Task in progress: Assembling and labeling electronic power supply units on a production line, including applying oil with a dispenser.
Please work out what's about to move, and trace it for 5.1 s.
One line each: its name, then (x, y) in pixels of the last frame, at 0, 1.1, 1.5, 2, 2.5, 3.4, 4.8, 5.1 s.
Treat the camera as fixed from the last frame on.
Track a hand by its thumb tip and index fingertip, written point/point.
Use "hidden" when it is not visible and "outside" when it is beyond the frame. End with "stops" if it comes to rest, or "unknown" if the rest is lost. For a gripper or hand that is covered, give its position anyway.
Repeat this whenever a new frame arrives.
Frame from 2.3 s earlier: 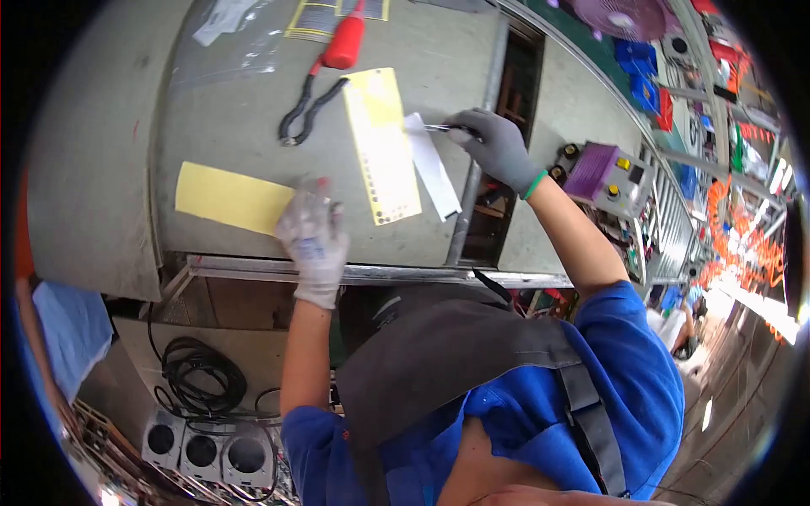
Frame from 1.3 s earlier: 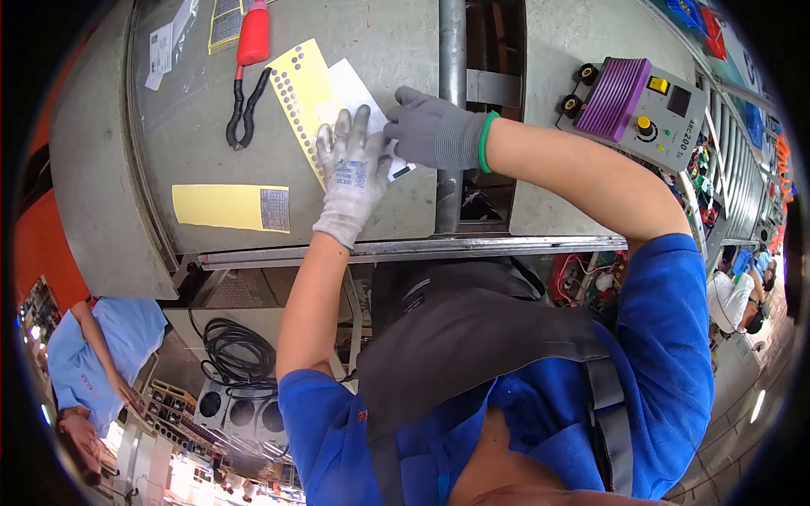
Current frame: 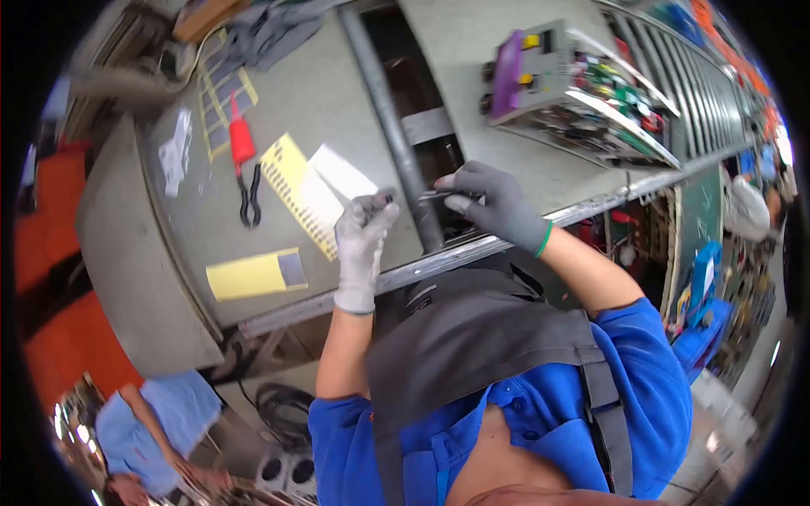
metal tweezers: (437, 194) (668, 147) (657, 138) (660, 138) (660, 140) (647, 140) (650, 150) (647, 150)
small black label: hidden (686, 152) (671, 141) (673, 140) (676, 142) stops
left hand: (390, 206)/(383, 200) (674, 167)/(675, 142) (653, 155)/(649, 144) (660, 158)/(659, 145) (664, 152)/(663, 144) (668, 125)/(653, 129) (660, 154)/(661, 151) (650, 156)/(649, 156)
right hand: (452, 202)/(440, 183) (670, 156)/(666, 146) (657, 144)/(655, 134) (659, 145)/(656, 135) (659, 147)/(657, 138) (652, 146)/(645, 143) (653, 153)/(649, 154) (649, 154)/(647, 155)

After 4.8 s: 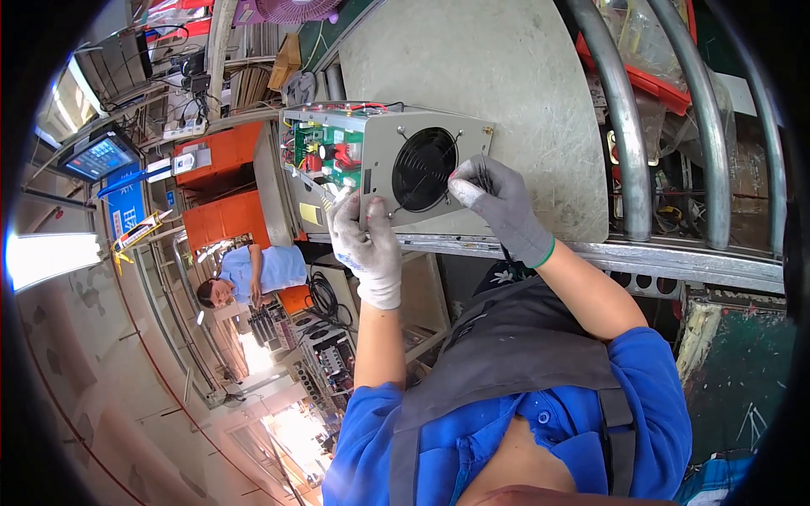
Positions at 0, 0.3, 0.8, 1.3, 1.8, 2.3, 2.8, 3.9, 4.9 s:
metal tweezers: (485, 180) (493, 179) (502, 176) (422, 260) (358, 254) (325, 251) hidden hidden outside
left hand: (370, 197)/(356, 194) (363, 198)/(361, 198) (371, 199)/(364, 201) (249, 305)/(262, 245) (275, 347)/(265, 311) (289, 333)/(293, 312) (271, 262)/(273, 240) (300, 168)/(315, 156) outside
right hand: (451, 187)/(455, 188) (463, 187)/(465, 189) (475, 184)/(478, 187) (408, 270)/(414, 270) (346, 287)/(352, 286) (324, 257)/(333, 260) (337, 232)/(345, 235) (382, 260)/(393, 250) outside

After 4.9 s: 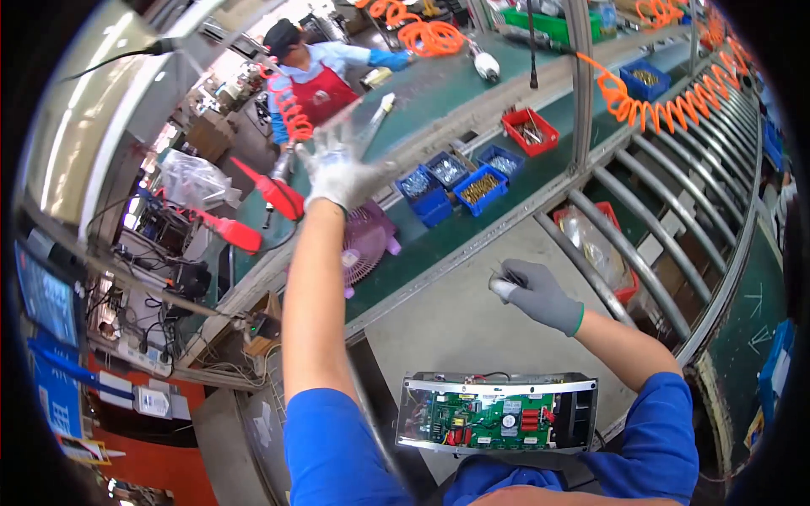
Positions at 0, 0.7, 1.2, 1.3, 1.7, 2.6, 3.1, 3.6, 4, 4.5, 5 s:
metal tweezers: (506, 272) (380, 318) outside outside outside outside outside outside outside outside outside
clipped bundle of white barcode strips: (375, 121) (362, 393) outside outside outside outside outside outside outside stops
left hand: (391, 170)/(345, 122) (366, 459)/(329, 429) outside outside outside outside outside outside outside outside outside
right hand: (499, 280)/(503, 283) (345, 352)/(352, 347) outside outside outside outside outside outside outside outside outside

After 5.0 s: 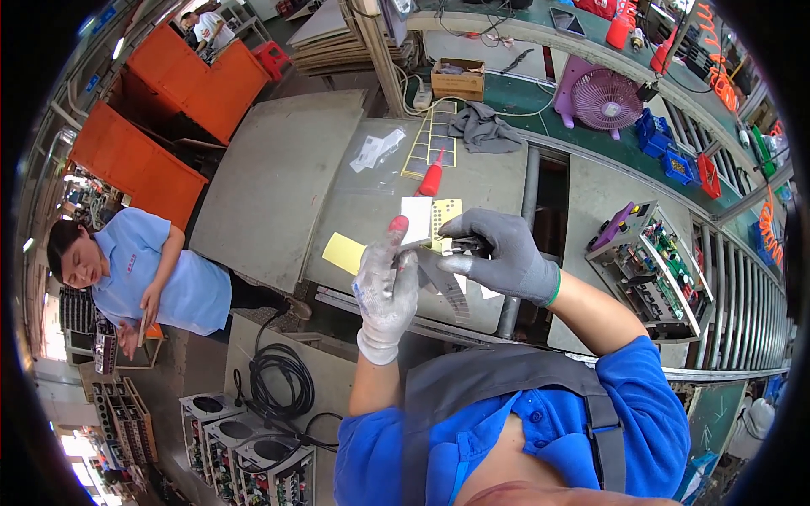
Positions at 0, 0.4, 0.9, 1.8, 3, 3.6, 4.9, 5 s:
metal tweezers: (463, 245) (465, 252) (464, 253) hidden hidden (416, 249) (414, 222) (419, 221)
clipped bundle of white barcode strips: (427, 250) (428, 258) (432, 265) (453, 257) (446, 212) (440, 246) stops
long barcode label strip: hidden hidden hidden (382, 230) (406, 267) (402, 272) stops
narrow curled label strip: hidden hidden hidden hidden hidden hidden (416, 243) (383, 244)
left hand: (406, 258)/(389, 218) (409, 264)/(382, 225) (409, 271)/(397, 257) (365, 242)/(356, 214) (428, 259)/(430, 257) (414, 259)/(418, 261) (398, 246)/(404, 250) (384, 241)/(392, 243)
right hand: (445, 269)/(445, 230) (444, 277)/(445, 237) (446, 277)/(446, 239) (485, 203)/(475, 201) (479, 165)/(486, 163) (423, 258)/(415, 257) (415, 239)/(418, 239) (419, 238)/(420, 239)

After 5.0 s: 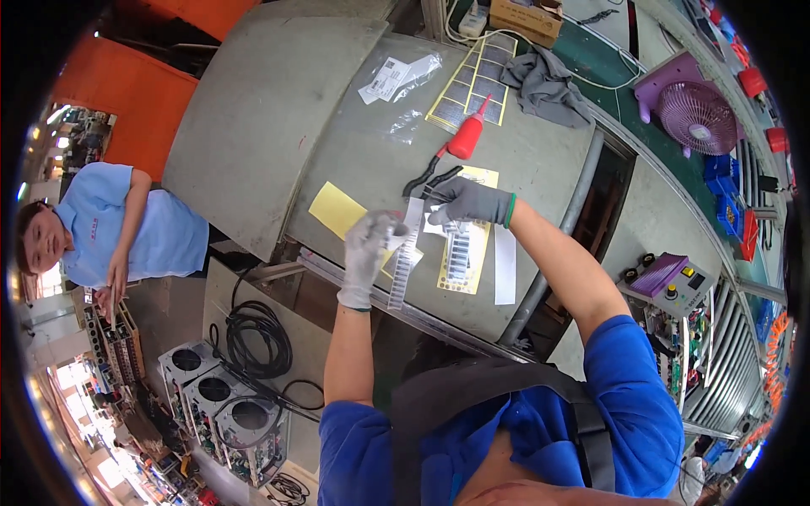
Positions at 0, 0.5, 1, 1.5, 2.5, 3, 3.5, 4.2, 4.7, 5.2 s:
metal tweezers: (437, 196) (481, 171) (501, 164) (665, 246) (718, 395) (695, 364) (671, 371) (545, 363) (453, 234) (445, 196)
clipped bundle of white barcode strips: (458, 238) (460, 227) (464, 231) (573, 284) hidden hidden hidden hidden hidden hidden
long barcode label strip: (405, 256) (405, 256) (405, 256) (405, 256) (405, 256) (405, 256) (405, 256) (405, 256) (405, 256) (389, 234)
narrow curled label strip: (383, 221) (362, 218) (362, 218) (362, 218) (362, 218) (362, 218) (362, 218) (362, 218) (389, 212) (364, 158)
left hand: (385, 219)/(396, 219) (255, 249)/(295, 199) (247, 280)/(285, 207) (511, 287)/(540, 158) unknown
right hand: (432, 222)/(433, 219) (469, 184)/(484, 167) (483, 184)/(486, 170) (636, 270)/(632, 239) (719, 390)/(716, 385) (694, 357)/(688, 351) (672, 369)/(667, 358) (544, 378)/(542, 373) (447, 239)/(450, 227) (452, 208)/(459, 201)

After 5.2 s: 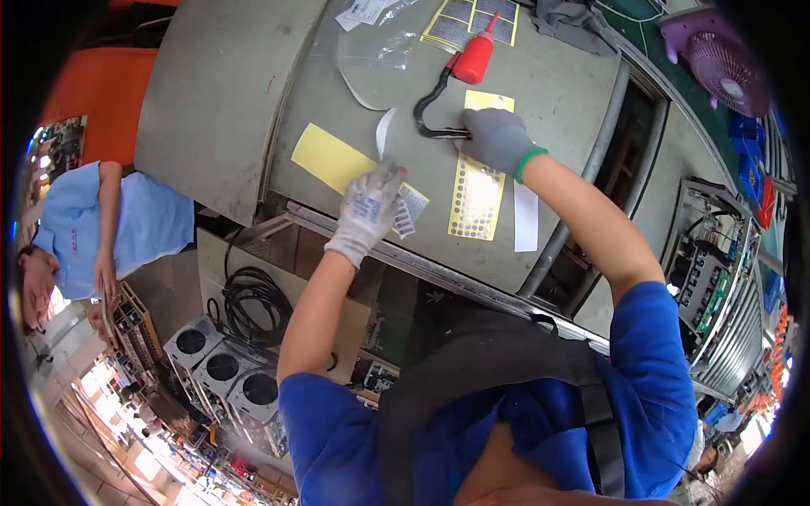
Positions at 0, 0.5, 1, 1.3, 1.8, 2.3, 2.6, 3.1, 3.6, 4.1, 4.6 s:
metal tweezers: (456, 130) (445, 147) (474, 200) (477, 218) (453, 244) (452, 244) (451, 242) (455, 248) (454, 234) (451, 238) (510, 219)
long barcode label strip: (391, 177) (406, 161) (415, 145) stops
black-handled pliers: (432, 111) (399, 133) (405, 123) stops
left hand: (395, 197)/(400, 171) (433, 207)/(447, 179) (434, 231)/(444, 212) (438, 237)/(444, 216) (429, 240)/(440, 223) (430, 241)/(440, 222) (431, 242)/(439, 222) (435, 244)/(441, 227) (437, 238)/(438, 229) (435, 238)/(435, 224) (427, 239)/(426, 215)
right hand: (465, 144)/(472, 136) (440, 165)/(456, 153) (478, 212)/(479, 200) (490, 229)/(490, 217) (457, 254)/(459, 245) (458, 256)/(461, 249) (456, 256)/(463, 251) (460, 261)/(467, 258) (459, 246)/(468, 245) (456, 249)/(463, 248) (513, 233)/(510, 228)

